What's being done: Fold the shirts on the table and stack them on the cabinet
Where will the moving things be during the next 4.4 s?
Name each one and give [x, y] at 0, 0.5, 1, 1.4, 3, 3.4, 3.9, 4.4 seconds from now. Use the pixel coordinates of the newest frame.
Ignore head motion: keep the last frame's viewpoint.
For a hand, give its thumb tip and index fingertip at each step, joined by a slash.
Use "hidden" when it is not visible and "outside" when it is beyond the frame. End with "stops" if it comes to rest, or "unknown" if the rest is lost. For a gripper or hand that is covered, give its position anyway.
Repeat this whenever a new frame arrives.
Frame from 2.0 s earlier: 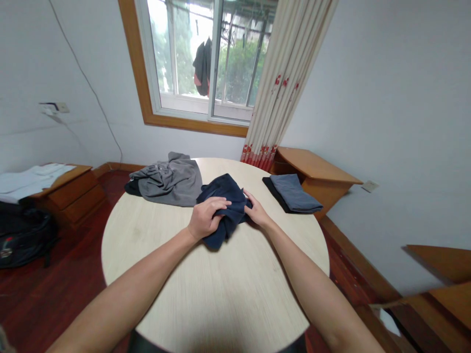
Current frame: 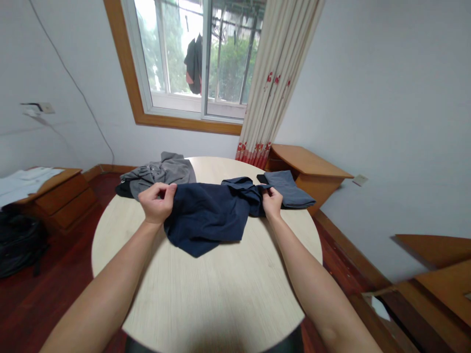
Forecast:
navy blue short-sleeved shirt: [210, 214] [217, 216] [221, 218] [218, 224] [238, 78] [220, 190] [223, 197] [219, 219]
left hand: [174, 184]/[172, 193] [205, 209]/[200, 190] [211, 215]/[211, 211] [210, 224]/[206, 224] [190, 192]/[192, 193] [192, 194]/[194, 192] [194, 200]/[198, 198] [122, 170]/[154, 183]
right hand: [261, 186]/[258, 184] [235, 204]/[240, 187] [236, 206]/[233, 198] [252, 197]/[248, 191] [244, 100]/[240, 77] [225, 210]/[212, 211] [245, 206]/[234, 200] [284, 195]/[262, 189]

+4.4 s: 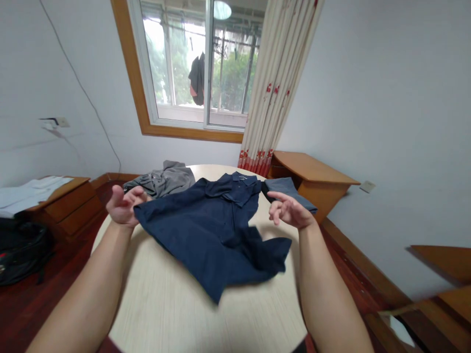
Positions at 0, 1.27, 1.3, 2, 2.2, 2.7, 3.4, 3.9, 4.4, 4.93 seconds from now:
navy blue short-sleeved shirt: [215, 227] [223, 257] [222, 259] [220, 264] stops
left hand: [121, 179]/[152, 191] [177, 256]/[181, 255] [177, 257]/[181, 256] [198, 212]/[197, 213] [136, 188]/[132, 183] [202, 220]/[200, 207] [191, 210]/[183, 202] [175, 203]/[166, 198] [155, 200]/[154, 199] [206, 221]/[205, 211]
right hand: [281, 203]/[260, 197] [260, 230]/[256, 227] [260, 232]/[255, 229] [243, 215]/[239, 213] [291, 193]/[291, 187] [235, 216]/[234, 206] [245, 213]/[246, 208] [246, 214]/[247, 209] [246, 215]/[246, 209] [242, 212]/[240, 207]

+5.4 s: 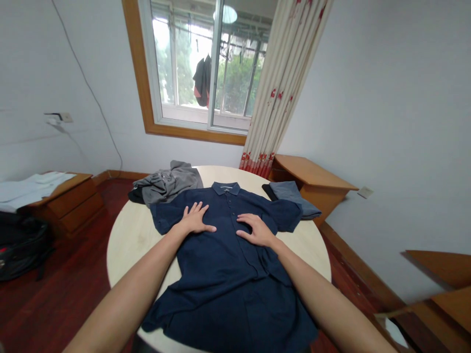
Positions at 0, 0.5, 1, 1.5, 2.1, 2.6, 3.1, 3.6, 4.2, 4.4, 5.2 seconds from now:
navy blue short-sleeved shirt: [227, 260] [227, 256] [227, 237] [228, 239] [226, 241] [225, 234] [227, 247] [228, 253] [232, 255] [234, 256] [241, 249]
left hand: [217, 229]/[208, 205] [223, 231]/[220, 205] [222, 194]/[217, 188] [218, 190]/[215, 185] [227, 196]/[220, 189] [226, 193]/[220, 186] [215, 207]/[213, 200] [187, 241]/[193, 233] [178, 294]/[192, 293] [174, 282]/[190, 274] [156, 267]/[165, 259]
right hand: [237, 233]/[236, 222] [236, 200]/[239, 196] [237, 191]/[241, 187] [238, 191]/[243, 187] unknown

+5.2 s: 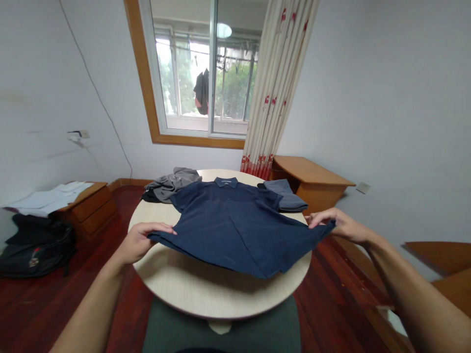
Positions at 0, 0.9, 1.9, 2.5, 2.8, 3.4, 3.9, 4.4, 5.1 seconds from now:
navy blue short-sleeved shirt: [227, 227] [226, 251] [226, 250] [227, 248] [228, 246] [228, 244] [229, 242] [227, 239] [228, 229]
left hand: [167, 236]/[172, 235] [222, 223]/[219, 214] [208, 230]/[203, 219] [201, 219]/[197, 208] [180, 199]/[174, 195] [176, 205]/[170, 201] [170, 184]/[173, 182] [219, 202]/[218, 198] [221, 193]/[215, 187]
right hand: [316, 232]/[310, 233] [230, 220]/[233, 212] [261, 226]/[262, 220] [259, 216]/[260, 211] [271, 198]/[274, 196] [284, 198]/[285, 191] [287, 204]/[287, 202] [230, 203]/[233, 196] [234, 192]/[239, 188]

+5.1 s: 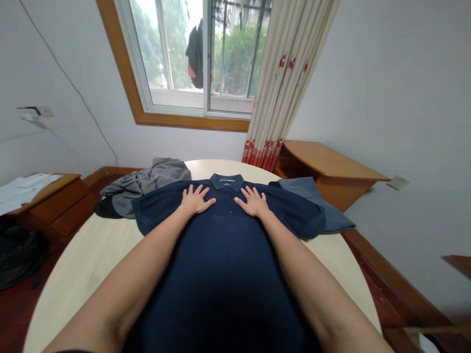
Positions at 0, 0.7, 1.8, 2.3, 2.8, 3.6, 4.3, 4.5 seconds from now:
navy blue short-sleeved shirt: [225, 253] [223, 246] [223, 267] [224, 270] [224, 263] [224, 254] [222, 258] [222, 259]
left hand: [216, 199]/[208, 188] [215, 190]/[207, 181] [152, 203]/[144, 205] [151, 181]/[148, 188] [185, 182]/[182, 188] [185, 179]/[183, 180] [199, 193]/[192, 182] [201, 198]/[193, 188]
right hand: [234, 198]/[241, 189] [236, 184]/[243, 179] [245, 211]/[247, 205] stops

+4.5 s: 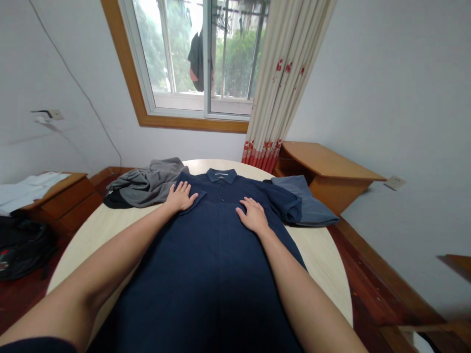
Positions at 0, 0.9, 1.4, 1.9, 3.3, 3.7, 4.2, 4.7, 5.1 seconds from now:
navy blue short-sleeved shirt: [216, 249] [218, 248] [218, 248] [221, 247] [216, 244] [217, 244] [219, 241] [215, 250] [213, 270]
left hand: [198, 193]/[191, 185] [207, 198]/[200, 189] [202, 210]/[194, 199] [206, 210]/[199, 199] unknown
right hand: [238, 208]/[240, 201] [237, 208]/[239, 202] [237, 209]/[239, 202] [287, 195]/[298, 193] [241, 201]/[242, 204] [241, 194]/[248, 190] [241, 187]/[252, 182] [230, 194]/[237, 188] [232, 232]/[236, 217]

